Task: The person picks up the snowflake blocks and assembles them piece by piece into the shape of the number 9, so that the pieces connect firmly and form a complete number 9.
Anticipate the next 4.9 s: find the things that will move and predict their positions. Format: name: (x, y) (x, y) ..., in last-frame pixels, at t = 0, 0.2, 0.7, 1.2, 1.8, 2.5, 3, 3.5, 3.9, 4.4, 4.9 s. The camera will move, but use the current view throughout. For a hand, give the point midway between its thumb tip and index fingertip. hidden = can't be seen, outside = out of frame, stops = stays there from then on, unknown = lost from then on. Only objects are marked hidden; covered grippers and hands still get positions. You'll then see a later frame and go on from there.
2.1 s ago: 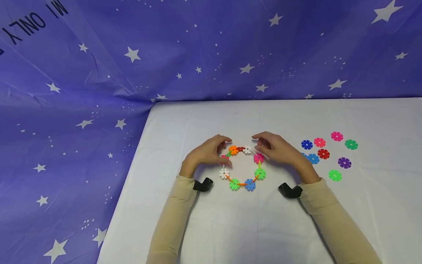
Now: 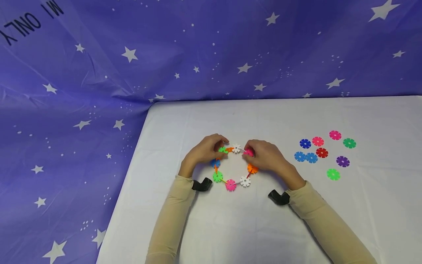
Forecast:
ring of multicolored snowflake blocks: (234, 167) (236, 165) (237, 164) (237, 164) (238, 163) (239, 162) (240, 162) (246, 164) stops
dark blue snowflake block: (305, 144) (305, 144) (305, 144) (305, 144) (305, 144) (305, 144) (305, 144) (305, 144) (307, 141) (303, 141) (273, 140)
left hand: (227, 150) (228, 148) (230, 149) (233, 148) (226, 153) (228, 157) (233, 150) (248, 147) (256, 148) stops
right hand: (245, 155) (246, 151) (245, 150) (247, 150) (249, 148) (250, 147) (257, 143) (307, 142) (306, 143) (304, 140) (275, 139)

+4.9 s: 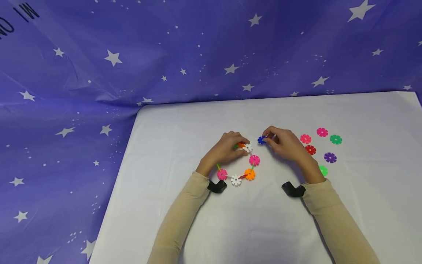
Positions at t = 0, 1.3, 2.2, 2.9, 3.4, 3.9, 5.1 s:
dark blue snowflake block: (262, 140) (258, 145) (259, 148) (259, 147) (256, 149) (254, 147) (259, 146)
left hand: (248, 149) (250, 149) (251, 150) (251, 151) (251, 152) (250, 150) (256, 147)
right hand: (264, 139) (259, 145) (260, 147) (259, 147) (258, 149) (256, 147) (301, 133)

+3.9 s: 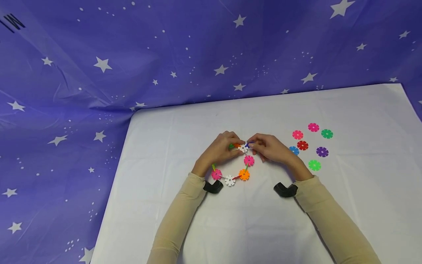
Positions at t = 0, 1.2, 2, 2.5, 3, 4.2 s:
pink snowflake block: (297, 135) (296, 129) (259, 143) (257, 144) stops
right hand: (248, 146) (292, 130) (256, 145) (255, 144) (253, 147) (303, 142)

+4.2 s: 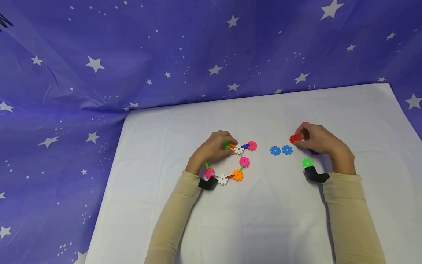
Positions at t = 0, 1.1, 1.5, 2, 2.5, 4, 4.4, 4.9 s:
red snowflake block: (295, 139) (263, 146) (262, 144) (259, 145) stops
left hand: (236, 150) (252, 147) stops
right hand: (296, 141) (263, 145) (263, 145) (260, 144) stops

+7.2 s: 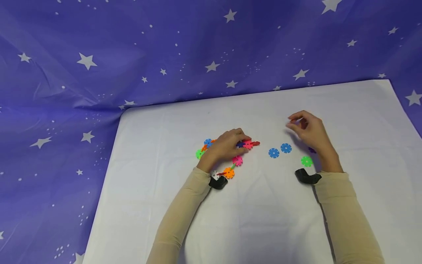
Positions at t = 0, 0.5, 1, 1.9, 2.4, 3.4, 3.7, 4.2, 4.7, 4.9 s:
pink snowflake block: (304, 125) (305, 124) (266, 139) (260, 143) stops
light blue snowflake block: (286, 148) (286, 148) (286, 148) (286, 148) (286, 148) (273, 141) (271, 141) (270, 141) stops
left hand: (248, 146) (250, 146) (254, 144) (253, 144) (253, 145) (260, 143) stops
right hand: (287, 123) (304, 124) (267, 137) (261, 142) (277, 138) (273, 141) (272, 141) (272, 142) (270, 143) (268, 144)

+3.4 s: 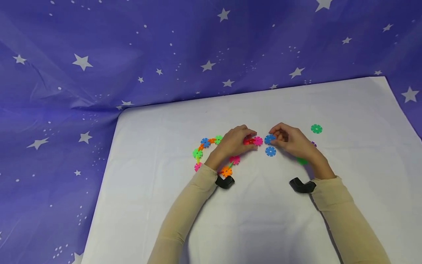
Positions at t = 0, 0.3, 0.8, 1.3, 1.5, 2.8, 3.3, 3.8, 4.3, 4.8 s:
ring of multicolored snowflake blocks: (216, 156) (217, 156) (216, 156) (216, 156) (216, 156) (211, 151) stops
red snowflake block: (251, 141) (251, 141) (250, 141) (249, 139) (249, 139) (243, 133) (243, 133) (250, 131) stops
pink snowflake block: (258, 141) (258, 141) (257, 141) (256, 139) (256, 139) (250, 132) (250, 132) (253, 132) hidden hidden
light blue snowflake block: (270, 139) (268, 139) (266, 140) (265, 141) (264, 141) (256, 135) stops
light blue snowflake block: (270, 151) (270, 151) (270, 151) (270, 151) (270, 151) (267, 149) (264, 141) (263, 139) stops
left hand: (256, 142) (257, 142) (257, 141) (257, 140) (256, 140) (249, 133) (250, 134) (256, 134) stops
right hand: (270, 139) (269, 140) (268, 141) (266, 142) (264, 143) (268, 151) (264, 140) (264, 138) (262, 138) (260, 138)

